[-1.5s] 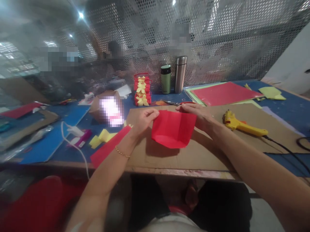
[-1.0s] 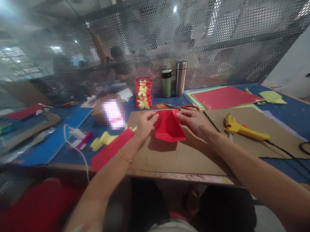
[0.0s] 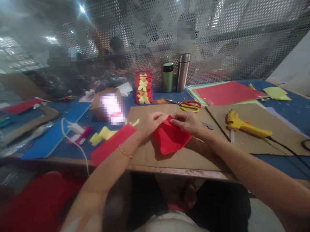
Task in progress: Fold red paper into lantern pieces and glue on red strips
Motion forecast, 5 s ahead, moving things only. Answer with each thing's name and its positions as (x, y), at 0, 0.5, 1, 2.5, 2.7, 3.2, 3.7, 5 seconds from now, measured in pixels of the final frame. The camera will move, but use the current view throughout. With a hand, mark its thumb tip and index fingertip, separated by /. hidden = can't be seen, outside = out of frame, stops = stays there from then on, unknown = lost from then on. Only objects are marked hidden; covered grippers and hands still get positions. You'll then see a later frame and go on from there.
left hand: (169, 116)/(166, 123) (168, 121)/(166, 123) (168, 123)/(166, 126) (164, 122)/(167, 125) (166, 120)/(165, 126) stops

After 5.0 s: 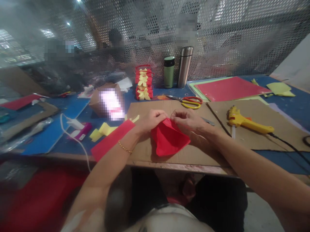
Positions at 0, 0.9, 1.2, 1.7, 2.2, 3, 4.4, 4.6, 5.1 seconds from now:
left hand: (168, 116)/(165, 123) (170, 121)/(166, 123) (166, 120)/(165, 122) (164, 120)/(163, 122) (165, 121)/(164, 124) (163, 121)/(164, 123) (168, 119)/(163, 125) stops
right hand: (171, 120)/(173, 124) (171, 119)/(171, 124) (169, 117)/(172, 123) (169, 119)/(170, 120) (169, 120)/(169, 124) (169, 121)/(166, 125) (169, 121)/(173, 126) (169, 120)/(174, 127) (172, 123)/(173, 129)

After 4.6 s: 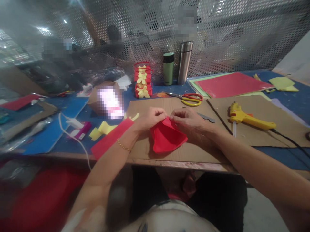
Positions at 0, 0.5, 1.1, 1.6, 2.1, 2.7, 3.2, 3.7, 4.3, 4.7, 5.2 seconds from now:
folded red paper piece: (167, 136) (167, 139) (166, 138) (168, 138) (167, 138) (169, 136) (168, 139) (171, 127) (171, 118) (171, 118) (170, 121)
left hand: (166, 116)/(163, 122) (167, 118)/(163, 124) (169, 121)/(166, 123) (168, 121)/(166, 124) (168, 119)/(164, 123) (169, 114)/(163, 121) (165, 120)/(165, 123) (158, 96)/(164, 110) (167, 107)/(164, 110) (168, 108)/(165, 111) (164, 111)/(164, 113)
right hand: (168, 118)/(174, 125) (172, 121)/(173, 126) (171, 121)/(173, 127) (172, 119)/(175, 125) (172, 121)/(173, 125) (172, 119)/(174, 124) (170, 121)/(172, 126) (177, 111)/(180, 115) (180, 105)/(183, 111) (179, 105)/(185, 111) (175, 105)/(183, 112)

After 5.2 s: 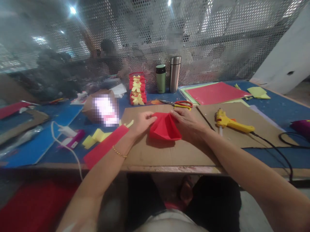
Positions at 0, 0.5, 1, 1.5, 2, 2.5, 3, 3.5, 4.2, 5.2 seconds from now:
folded red paper piece: (164, 127) (167, 132) (169, 140) (173, 141) (170, 134) (164, 131) (170, 138) stops
left hand: (158, 118)/(158, 120) (161, 123)/(159, 125) (167, 126)/(165, 127) (165, 123)/(160, 132) (165, 119)/(164, 125) (163, 117)/(160, 120) (168, 123)/(165, 127) (170, 121)/(166, 120) (162, 122)/(162, 121) (162, 111)/(163, 123)
right hand: (168, 112)/(175, 119) (168, 111)/(174, 120) (163, 122)/(167, 125) (165, 123)/(169, 127) (166, 118)/(172, 122) (168, 123)/(164, 118) (164, 121)/(166, 123) (167, 119)/(168, 122) (166, 120)/(165, 122) (167, 122)/(165, 125)

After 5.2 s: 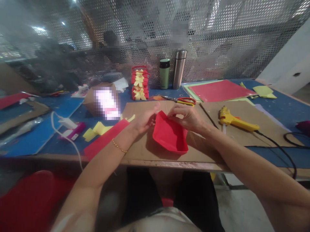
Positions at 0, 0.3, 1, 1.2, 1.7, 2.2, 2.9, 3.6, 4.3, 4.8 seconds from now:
folded red paper piece: (170, 134) (171, 135) (168, 137) (167, 135) (172, 134) (171, 133) (172, 134) (173, 133) (173, 125) (172, 122)
left hand: (164, 105)/(165, 118) (168, 116)/(167, 116) (168, 118)/(166, 116) (166, 116)/(166, 113) (169, 116)/(169, 111) (169, 117)/(169, 110) (168, 117)/(170, 110) (171, 119)/(172, 115) (170, 119)/(170, 116) (168, 117)/(169, 113)

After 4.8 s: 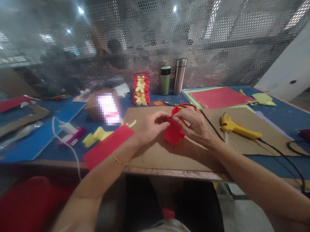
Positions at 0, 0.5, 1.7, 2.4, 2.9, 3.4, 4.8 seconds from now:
left hand: (170, 124)/(171, 119) (170, 123)/(170, 121) (171, 125)/(171, 125) (172, 126)/(173, 126) (171, 125)/(173, 125) (173, 124)/(173, 120) (166, 120)/(171, 111)
right hand: (174, 119)/(174, 125) (173, 121)/(170, 125) (173, 122)/(181, 130) (175, 125)/(176, 126) (174, 124)/(175, 123) (171, 119)/(173, 118) (175, 124)/(168, 122)

